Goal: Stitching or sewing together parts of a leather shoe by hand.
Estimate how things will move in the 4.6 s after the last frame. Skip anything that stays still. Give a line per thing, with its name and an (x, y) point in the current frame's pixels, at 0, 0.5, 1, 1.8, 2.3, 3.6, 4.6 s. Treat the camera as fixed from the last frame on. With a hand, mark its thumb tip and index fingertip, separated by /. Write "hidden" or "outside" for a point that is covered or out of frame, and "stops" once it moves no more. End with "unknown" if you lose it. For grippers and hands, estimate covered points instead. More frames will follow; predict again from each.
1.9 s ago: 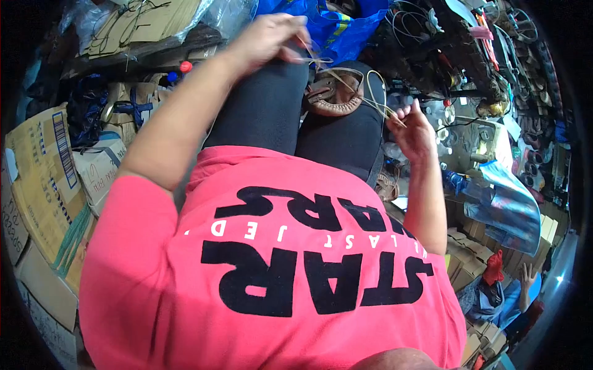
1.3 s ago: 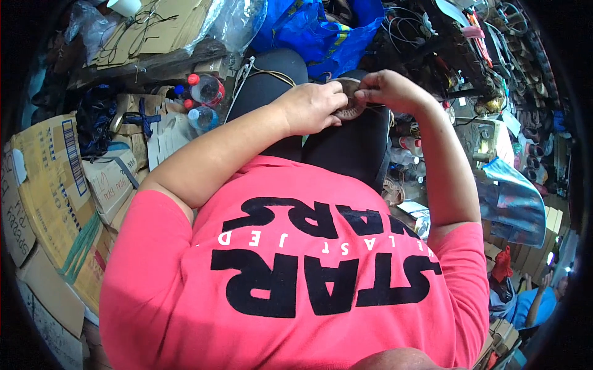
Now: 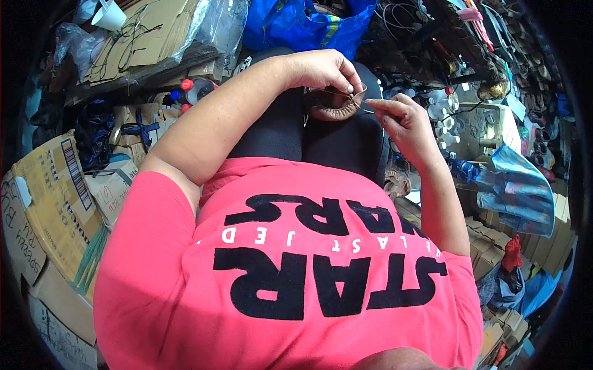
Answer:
tan stitching thread: (361, 108) (360, 102) (359, 103) (341, 98) (329, 96) (354, 99) (363, 101)
left hand: (351, 93)/(358, 93) (347, 94)/(357, 96) (351, 98)/(360, 97) (314, 98)/(330, 92) (289, 96)/(292, 92) (337, 94)/(346, 93) (337, 93)/(337, 91)
right hand: (380, 117)/(372, 104) (375, 115)/(369, 104) (373, 109)/(365, 102) (368, 123)/(359, 103) (367, 124)/(358, 103) (372, 112)/(359, 101) (376, 115)/(381, 114)

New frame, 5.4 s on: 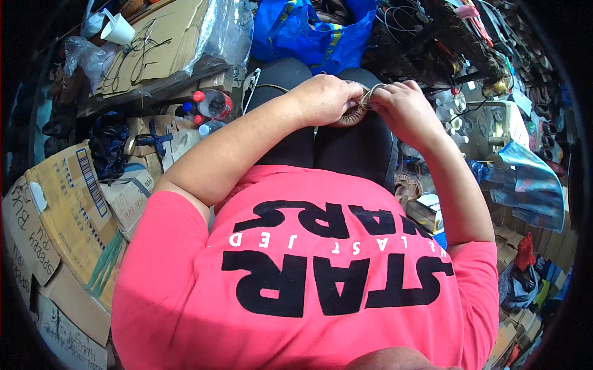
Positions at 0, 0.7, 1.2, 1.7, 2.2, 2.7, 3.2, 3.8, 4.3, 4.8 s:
brown leather shoe upper: (351, 111) (343, 106) (336, 102) (336, 102) (336, 102) (341, 108) (343, 102) (337, 100) (339, 107) (341, 108)
tan stitching thread: (368, 95) (341, 81) (349, 96) (348, 94) (352, 96) (364, 100) (365, 96) (344, 92) (367, 99) (363, 101)
left hand: (353, 104)/(351, 101) (371, 127)/(364, 132) (202, 88)/(199, 75) (247, 97)/(242, 110) (268, 77)/(270, 69) (363, 93)/(356, 92) (336, 103)/(330, 98) (267, 77)/(270, 64) (357, 95)/(355, 93) (358, 96)/(359, 96)
right hand: (380, 107)/(378, 104) (401, 77)/(389, 87) (457, 151)/(460, 138) (408, 109)/(412, 118) (423, 104)/(422, 93) (375, 101)/(376, 101) (381, 113)/(383, 109) (418, 98)/(413, 90) (377, 91)/(372, 85) (376, 105)/(371, 99)

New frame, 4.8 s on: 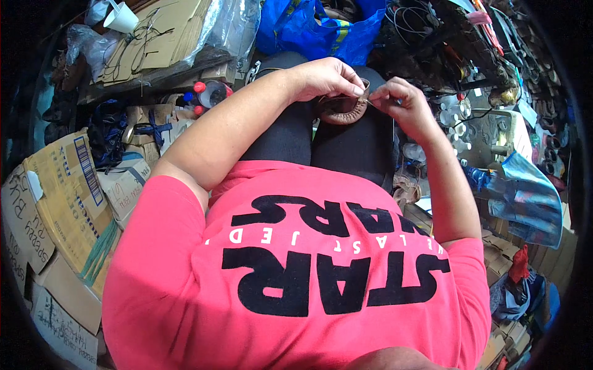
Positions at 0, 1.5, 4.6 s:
tan stitching thread: (366, 100) (369, 108) (304, 157)
left hand: (361, 95)/(362, 95) (336, 91)/(341, 72) unknown
right hand: (379, 105)/(374, 98) (384, 94)/(378, 96) (418, 107)/(416, 116)

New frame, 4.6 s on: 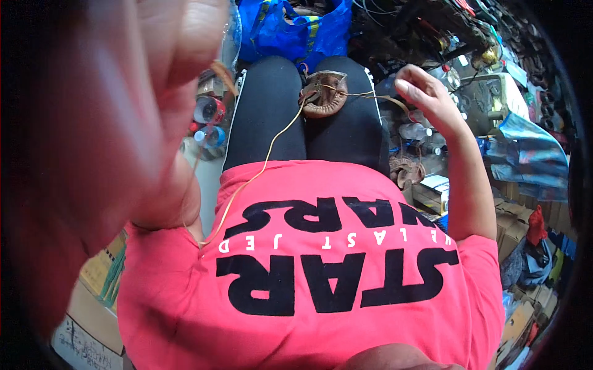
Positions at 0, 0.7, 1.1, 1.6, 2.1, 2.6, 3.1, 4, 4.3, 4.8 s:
tan stitching thread: (276, 139) (267, 144) (270, 145) (274, 144) (274, 145) (273, 143) (274, 141) (275, 141) (266, 165) (267, 161)
right hand: (397, 82)/(398, 92) (349, 85)/(359, 93) (381, 108)/(397, 115) (371, 96)/(362, 88) (368, 101)/(359, 94) (367, 105)/(362, 96) (366, 101)/(359, 95) (362, 106)/(354, 96) (365, 113)/(351, 100) (368, 99)/(352, 95)

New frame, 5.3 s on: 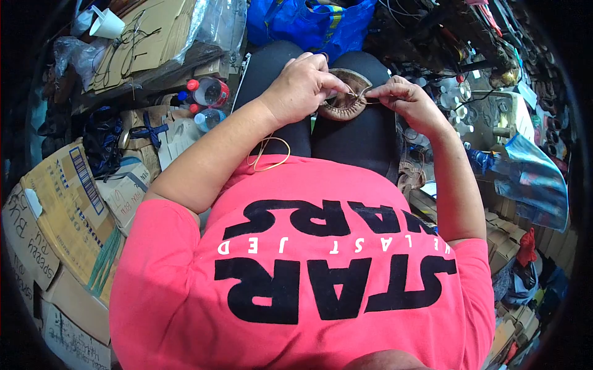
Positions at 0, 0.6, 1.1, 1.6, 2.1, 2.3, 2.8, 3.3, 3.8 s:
tan stitching thread: (271, 153) (273, 142) (278, 153) (280, 147) (375, 96) (379, 89) (295, 121) (354, 89) (336, 82)
left hand: (333, 89)/(345, 88) (336, 94)/(347, 91) (344, 96)/(350, 89) (350, 91)/(352, 86) (350, 92)/(350, 90) (352, 94)/(350, 92) (314, 93)/(318, 88) (373, 146)/(358, 151) (130, 44)/(126, 33)
right hand: (385, 104)/(368, 94) (381, 108)/(368, 96) (372, 106)/(364, 91) (365, 98)/(368, 97) (403, 108)/(405, 110) (407, 74)/(410, 71) (389, 98)/(386, 96) (375, 65)/(366, 76) (461, 142)/(463, 129)

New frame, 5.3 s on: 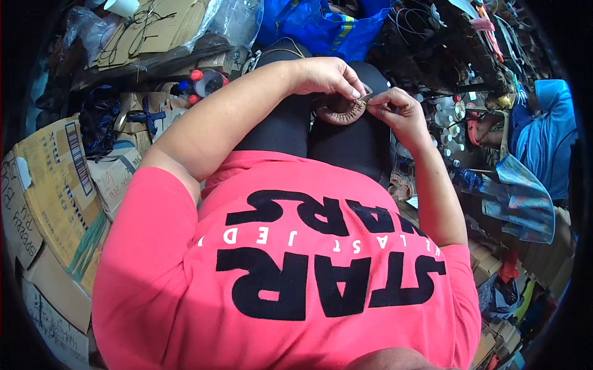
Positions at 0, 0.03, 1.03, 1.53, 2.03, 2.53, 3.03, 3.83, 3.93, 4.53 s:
brown leather shoe upper: (341, 106) (341, 107) (339, 108) (341, 98) (341, 98) (350, 99) (350, 100) (351, 116) (347, 113) (345, 111)
tan stitching thread: (364, 102) (364, 102) (358, 101) (359, 99) (366, 98) (308, 73) (346, 95) (375, 124) (378, 120) (327, 104)
left hand: (361, 100)/(365, 99) (359, 100)/(364, 100) (350, 94)/(355, 84) (325, 61)/(324, 60) (305, 26)/(307, 49) (331, 119)/(330, 105) (325, 123)/(331, 111) (373, 107)/(367, 102) (374, 106)/(367, 103) (360, 103)/(371, 104)
right hand: (372, 112)/(371, 106) (372, 112)/(372, 106) (368, 104)/(368, 102) (423, 84)/(409, 83) (430, 94)/(421, 113) (361, 82)/(363, 76) (369, 109)/(369, 115) (381, 129)/(393, 142) (399, 126)/(411, 144) (390, 123)/(384, 115)

